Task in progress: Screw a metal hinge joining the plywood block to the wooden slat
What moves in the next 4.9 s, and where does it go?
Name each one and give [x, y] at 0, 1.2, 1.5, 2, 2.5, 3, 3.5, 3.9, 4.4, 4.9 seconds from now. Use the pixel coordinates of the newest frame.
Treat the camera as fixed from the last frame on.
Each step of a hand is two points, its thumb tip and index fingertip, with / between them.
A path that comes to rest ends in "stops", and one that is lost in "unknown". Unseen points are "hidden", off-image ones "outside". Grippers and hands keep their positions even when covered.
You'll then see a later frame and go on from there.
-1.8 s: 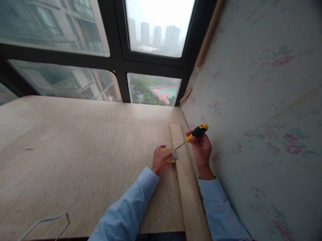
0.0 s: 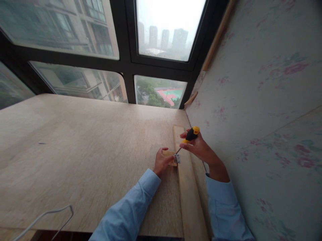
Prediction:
yellow and black screwdriver: [188, 138] [191, 138] [190, 140] [189, 139] [188, 140] [188, 140] [185, 140] [186, 140] [194, 138] [196, 152]
right hand: [180, 143]/[186, 132] [180, 139]/[190, 130] [185, 145]/[188, 129] [184, 145]/[186, 130] [183, 145]/[187, 127] [181, 145]/[187, 126] [178, 145]/[182, 137] [179, 144]/[184, 136] [186, 137]/[196, 133] [188, 148]/[192, 145]

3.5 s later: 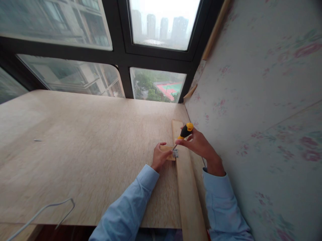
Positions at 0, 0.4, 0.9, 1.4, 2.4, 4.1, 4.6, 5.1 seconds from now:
yellow and black screwdriver: [183, 135] [184, 135] [192, 132] [194, 146] [191, 149] stops
small metal screw: [37, 140] [37, 140] [37, 140] [37, 140] [37, 140] [44, 152] [82, 147] [151, 143]
right hand: [175, 140]/[180, 131] [177, 139]/[182, 130] [184, 132]/[194, 127] [186, 143]/[191, 140] [181, 140]/[184, 131] [50, 153]/[50, 154] [80, 150]/[88, 149] [152, 147]/[152, 145]

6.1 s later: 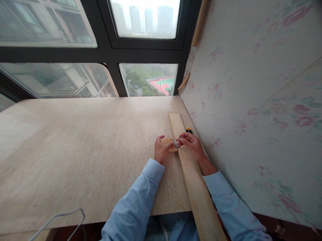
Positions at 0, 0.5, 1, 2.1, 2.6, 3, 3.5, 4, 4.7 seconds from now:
yellow and black screwdriver: [190, 133] [190, 133] [190, 133] [190, 133] [193, 139] [198, 128] [203, 134] [202, 131] [199, 131]
right hand: [180, 139]/[180, 136] [178, 143]/[176, 141] [177, 146]/[175, 144] [175, 148]/[176, 143] [192, 140]/[191, 134] [199, 132]/[198, 127] [201, 138]/[201, 130] [200, 135]/[199, 128] [195, 135]/[196, 129]

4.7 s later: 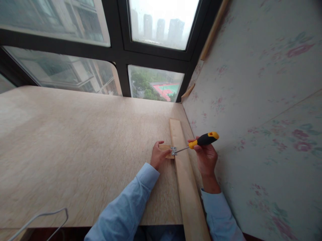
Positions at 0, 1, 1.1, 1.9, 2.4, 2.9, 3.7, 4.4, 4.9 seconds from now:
yellow and black screwdriver: [199, 141] [194, 141] [195, 142] [191, 140] [191, 140] [190, 138] [191, 139] [190, 142] [191, 138]
right hand: [195, 145]/[196, 139] [189, 144]/[194, 131] [192, 146]/[195, 132] [187, 143]/[193, 131] [189, 144]/[193, 129] [187, 142]/[191, 128] [185, 145]/[193, 127] [183, 146]/[190, 128] [189, 143]/[194, 129]

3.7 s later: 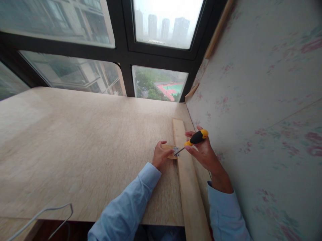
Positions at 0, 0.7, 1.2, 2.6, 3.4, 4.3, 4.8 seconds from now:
yellow and black screwdriver: [193, 140] [192, 143] [193, 139] [201, 139] [197, 140] stops
right hand: [187, 146]/[196, 127] [185, 147]/[193, 129] [191, 144]/[197, 130] [195, 142]/[203, 133] [191, 145]/[196, 135] [189, 147]/[196, 137] [192, 148]/[194, 134]

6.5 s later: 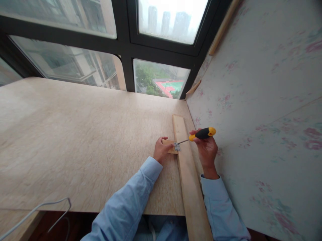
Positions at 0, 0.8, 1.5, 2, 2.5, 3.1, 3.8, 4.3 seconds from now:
yellow and black screwdriver: hidden hidden hidden hidden [197, 142] [194, 150] stops
small plywood block: [170, 146] [170, 146] [171, 147] [171, 147] [172, 147] [185, 147] stops
left hand: [174, 145]/[168, 138] [174, 144]/[168, 138] [171, 144]/[168, 139] [171, 143]/[168, 139] [171, 138]/[170, 138] [185, 158]/[185, 149] [179, 156]/[179, 143] [175, 158]/[175, 147]
right hand: [194, 137]/[198, 131] [194, 136]/[196, 124] [192, 137]/[196, 129] [196, 133]/[206, 133] [192, 141]/[194, 140] [194, 145]/[193, 141] [199, 156]/[196, 144] [195, 163]/[188, 150]

